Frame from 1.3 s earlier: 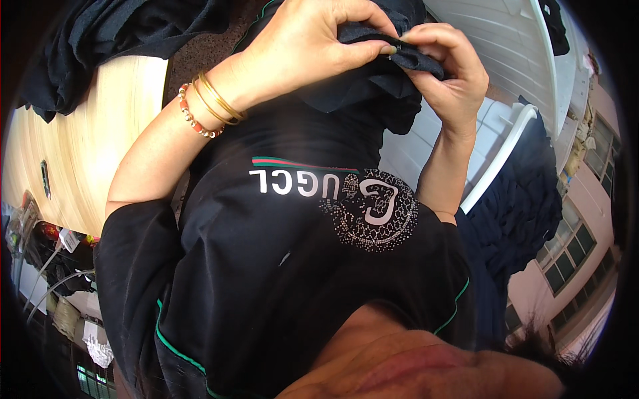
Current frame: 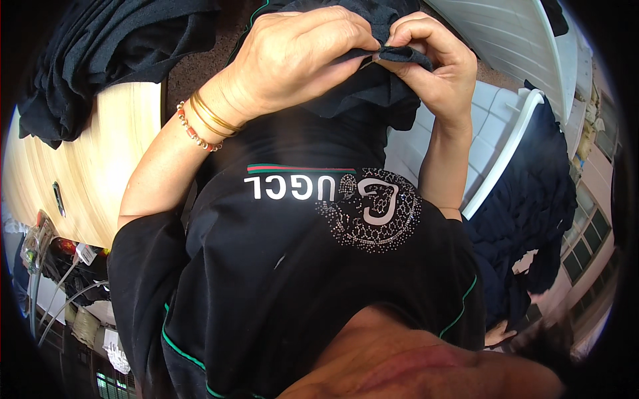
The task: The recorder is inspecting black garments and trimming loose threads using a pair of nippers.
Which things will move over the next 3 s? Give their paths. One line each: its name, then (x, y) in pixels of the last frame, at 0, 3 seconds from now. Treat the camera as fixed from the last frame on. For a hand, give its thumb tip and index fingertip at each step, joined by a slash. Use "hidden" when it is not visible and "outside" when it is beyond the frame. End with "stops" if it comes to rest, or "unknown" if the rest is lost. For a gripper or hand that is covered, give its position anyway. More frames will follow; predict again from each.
right hand: (380, 59)/(389, 44) outside

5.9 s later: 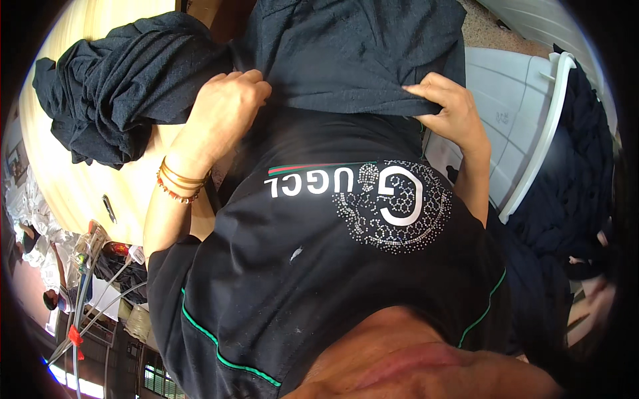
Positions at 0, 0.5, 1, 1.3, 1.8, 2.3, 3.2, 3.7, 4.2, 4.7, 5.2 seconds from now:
black garment: (359, 60) (358, 29) (350, 14) (346, 26) (354, 22) (333, 18) (342, 36) (312, 43) (312, 43) (354, 38) (343, 49)
small metal thread nippers: (109, 208) (109, 208) (109, 208) (109, 208) (109, 208) (109, 207) (109, 206) (61, 123) (347, 41) (371, 14) (359, 27)
left hand: (256, 102)/(256, 96) outside (285, 4)/outside (310, 47)/(293, 39) (289, 38)/(277, 32) (100, 186)/(85, 188) (116, 213)/(99, 208) (83, 140)/(70, 130) (331, 52)/(327, 36) (325, 24)/(322, 17) (328, 24)/(329, 20)
right hand: (421, 107)/(410, 87) (469, 36)/(471, 29) (406, 2)/outside outside outside (383, 2)/outside (385, 9)/outside (345, 37)/(328, 4) (360, 42)/(341, 31) (378, 32)/(373, 13) (356, 41)/(360, 20)

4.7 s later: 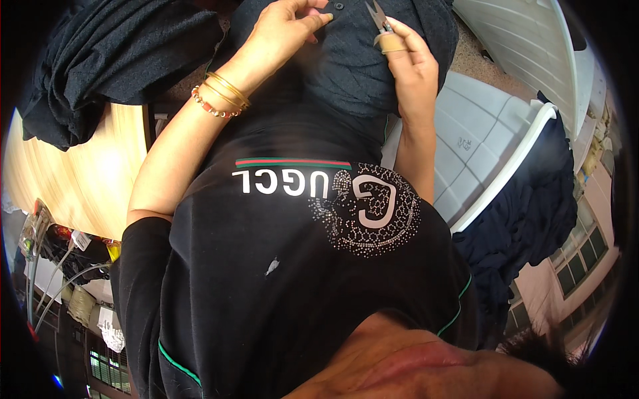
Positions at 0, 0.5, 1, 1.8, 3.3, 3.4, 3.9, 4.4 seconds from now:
black garment: (349, 40) (334, 48) (336, 49) (340, 40) (330, 13) (333, 6) (356, 6) outside
small metal thread nippers: (382, 24) (362, 32) (363, 33) (374, 24) hidden (59, 200) stops
left hand: (326, 18)/(324, 11) (327, 19)/(329, 14) (329, 20)/(331, 15) (339, 22)/(342, 15) unknown
right hand: (379, 42)/(380, 22) (351, 44)/(364, 24) (354, 42)/(364, 25) (358, 37)/(373, 10) outside outside (390, 3)/outside (367, 34)/(361, 17)

